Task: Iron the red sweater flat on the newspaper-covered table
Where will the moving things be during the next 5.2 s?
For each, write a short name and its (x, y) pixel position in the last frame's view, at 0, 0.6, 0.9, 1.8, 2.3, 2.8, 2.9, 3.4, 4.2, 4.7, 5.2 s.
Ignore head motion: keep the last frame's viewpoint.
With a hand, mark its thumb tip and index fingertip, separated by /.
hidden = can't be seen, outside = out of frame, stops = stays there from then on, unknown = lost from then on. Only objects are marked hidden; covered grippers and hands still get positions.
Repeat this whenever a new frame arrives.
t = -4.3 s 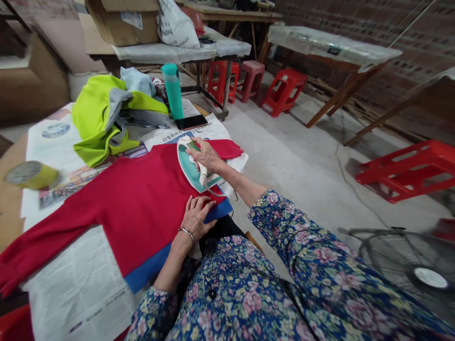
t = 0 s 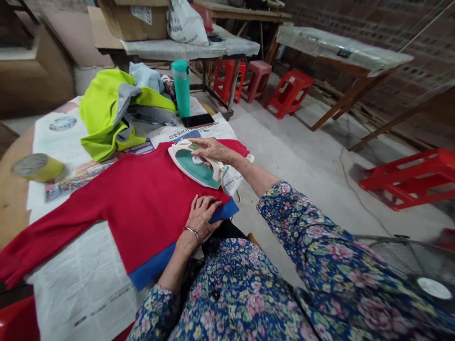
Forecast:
teal and white iron: (198, 163) (196, 161) (197, 161) (198, 160) (194, 160) (184, 158) (190, 158) (216, 177) (210, 172) (212, 170) (207, 170)
left hand: (217, 219)/(221, 203) (217, 220)/(222, 203) (217, 220)/(221, 204) (218, 220)/(222, 204) (219, 220)/(223, 203) (220, 221)/(224, 204) (220, 220)/(224, 204) (220, 221)/(225, 206) (219, 213)/(224, 208) (212, 221)/(219, 212) (170, 155)/(164, 149)
right hand: (187, 154)/(182, 140) (186, 150)/(184, 138) (187, 155)/(180, 145) (185, 149)/(184, 137) (186, 150)/(182, 136) (172, 143)/(171, 134) (179, 142)/(178, 134) (208, 164)/(201, 151) (202, 160)/(197, 146) (200, 156)/(203, 144) (196, 158)/(197, 144)

